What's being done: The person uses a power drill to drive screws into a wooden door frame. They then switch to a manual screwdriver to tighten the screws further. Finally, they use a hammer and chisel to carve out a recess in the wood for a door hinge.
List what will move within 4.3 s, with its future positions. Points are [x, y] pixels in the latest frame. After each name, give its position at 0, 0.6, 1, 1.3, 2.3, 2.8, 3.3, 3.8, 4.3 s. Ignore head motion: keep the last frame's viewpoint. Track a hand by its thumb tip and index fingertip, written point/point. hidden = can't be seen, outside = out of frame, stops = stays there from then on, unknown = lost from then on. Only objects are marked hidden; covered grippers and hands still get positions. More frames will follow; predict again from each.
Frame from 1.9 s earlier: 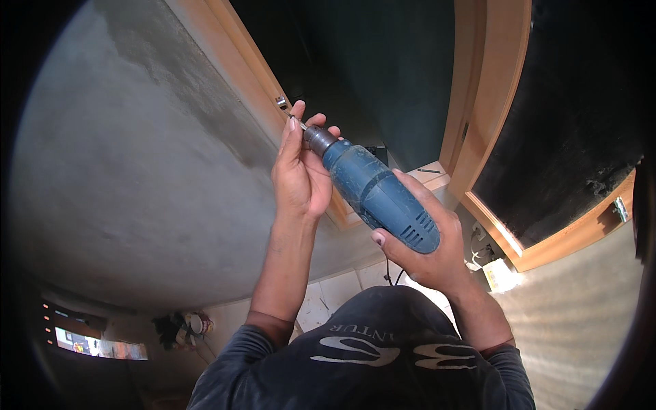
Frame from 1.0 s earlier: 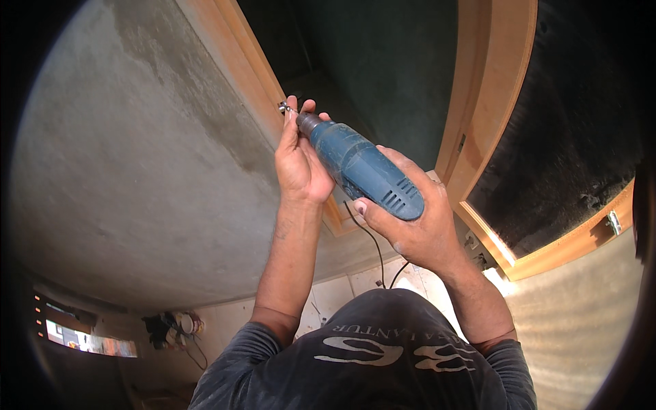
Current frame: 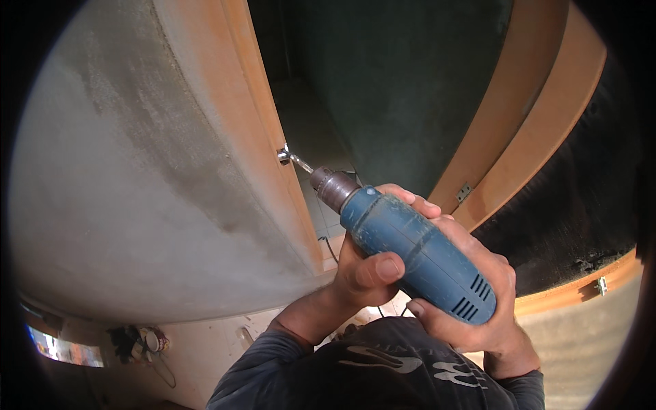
blue corded power drill: [405, 246] [391, 250] [380, 255] [369, 258] [360, 260] [356, 259] [380, 317] [379, 320] [369, 270]
left hand: [392, 265]/[409, 192] [372, 284]/[402, 200] [355, 281]/[397, 202] [327, 290]/[388, 206] [302, 269]/[365, 199] [304, 261]/[366, 196] [320, 276]/[365, 285] [344, 308]/[354, 278] [341, 261]/[335, 205]
right hand: [422, 312]/[429, 226] [404, 324]/[418, 226] [391, 331]/[411, 228] [378, 334]/[400, 236] [371, 332]/[400, 238] [376, 310]/[397, 231] [394, 349]/[403, 299] [392, 350]/[396, 296] [377, 316]/[407, 246]

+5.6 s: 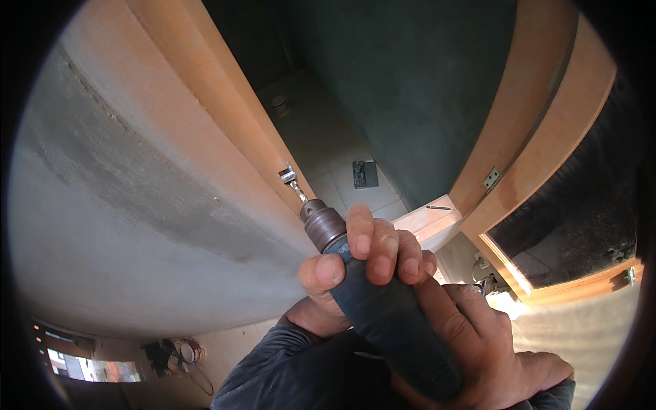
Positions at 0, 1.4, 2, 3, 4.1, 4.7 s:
blue corded power drill: [376, 297] [480, 395] [363, 406] [337, 404] [426, 187] [373, 140]
left hand: [319, 263]/[354, 249] [367, 325]/[412, 327] [302, 404]/[321, 396] outside/[293, 404] [345, 144]/[367, 138] [348, 196]/[362, 198]
right hand: [408, 355]/[413, 278] [428, 388]/[457, 332] [387, 335]/[359, 227] [385, 325]/[363, 312] [514, 282]/[495, 264] [305, 115]/[304, 119]

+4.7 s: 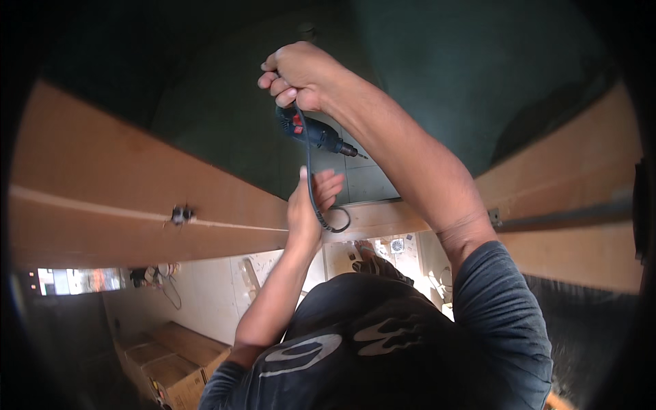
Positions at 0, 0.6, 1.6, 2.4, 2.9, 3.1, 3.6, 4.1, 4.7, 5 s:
blue corded power drill: [316, 132] hidden [336, 179] [322, 183] hidden hidden hidden hidden hidden hidden
left hand: [308, 174]/[331, 174] [204, 245]/[191, 205] [172, 147]/[157, 131] [127, 212]/[104, 168] [300, 335]/[290, 326] [314, 395]/[314, 396] [342, 398]/[345, 395] [320, 395]/[332, 389] [315, 371]/[319, 352] [338, 345]/[345, 337]
right hand: [269, 67]/[267, 73] [316, 127]/[313, 128] [341, 177]/[339, 181] [305, 132]/[303, 134] [324, 228]/[323, 222] [363, 281]/[365, 278] [329, 262]/[334, 259] [269, 299]/[270, 297] [249, 304]/[250, 297] [253, 313]/[254, 309]

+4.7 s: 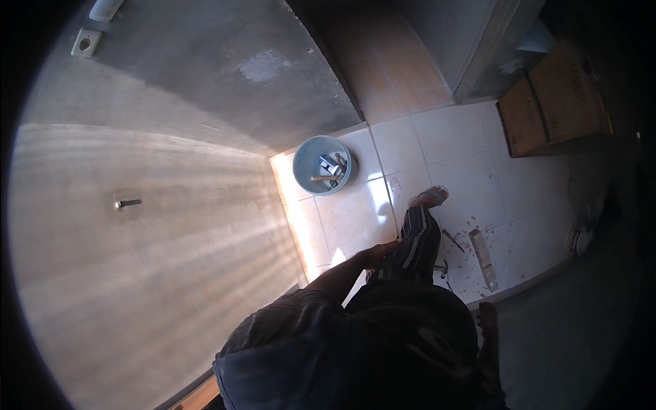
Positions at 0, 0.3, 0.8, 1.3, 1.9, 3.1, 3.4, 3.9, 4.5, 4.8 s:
long screwdriver with red and black handle: [339, 162] [339, 162] [339, 162] [339, 162] hidden outside outside stops
left hand: [398, 241]/[399, 254] [378, 267]/[373, 269] [321, 216]/[317, 211] [332, 189]/[329, 187] [309, 179]/[307, 178] outside outside outside outside outside
right hand: [478, 306]/[478, 305] [472, 308]/[474, 302] [417, 319]/[422, 315] [363, 308]/[370, 310] [354, 287]/[365, 286] outside outside outside outside outside

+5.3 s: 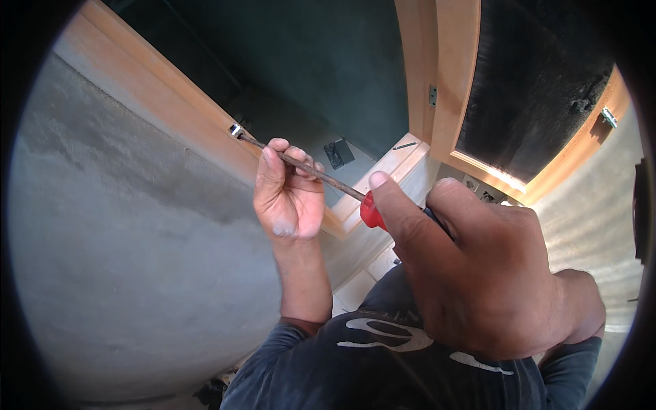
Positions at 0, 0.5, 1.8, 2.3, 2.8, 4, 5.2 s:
long screwdriver with red and black handle: [372, 207] [362, 196] [310, 186] [325, 186] [343, 186] [346, 192] [359, 184]
left hand: [258, 154]/[276, 143] [262, 158]/[272, 144] [258, 162]/[271, 148] [269, 166]/[272, 147] [269, 167]/[275, 147] [256, 165]/[257, 145] [244, 146]/[242, 139]
right hand: [390, 245]/[398, 201] [427, 262]/[413, 199] [405, 245]/[413, 205] [416, 253]/[421, 214] [415, 249]/[447, 194] [414, 266]/[452, 206] [428, 257]/[451, 209]

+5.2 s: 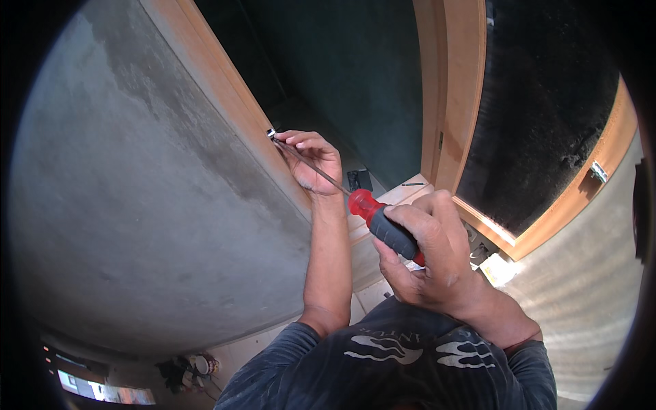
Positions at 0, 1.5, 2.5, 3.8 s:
long screwdriver with red and black handle: [361, 202] [484, 239] [373, 200] [331, 208]
left hand: [277, 144]/[277, 139] [380, 207]/[377, 208] [299, 158]/[306, 143] [279, 152]/[289, 143]
right hand: [380, 243]/[396, 206] [491, 252]/[493, 241] [394, 221]/[394, 196] [327, 245]/[317, 203]

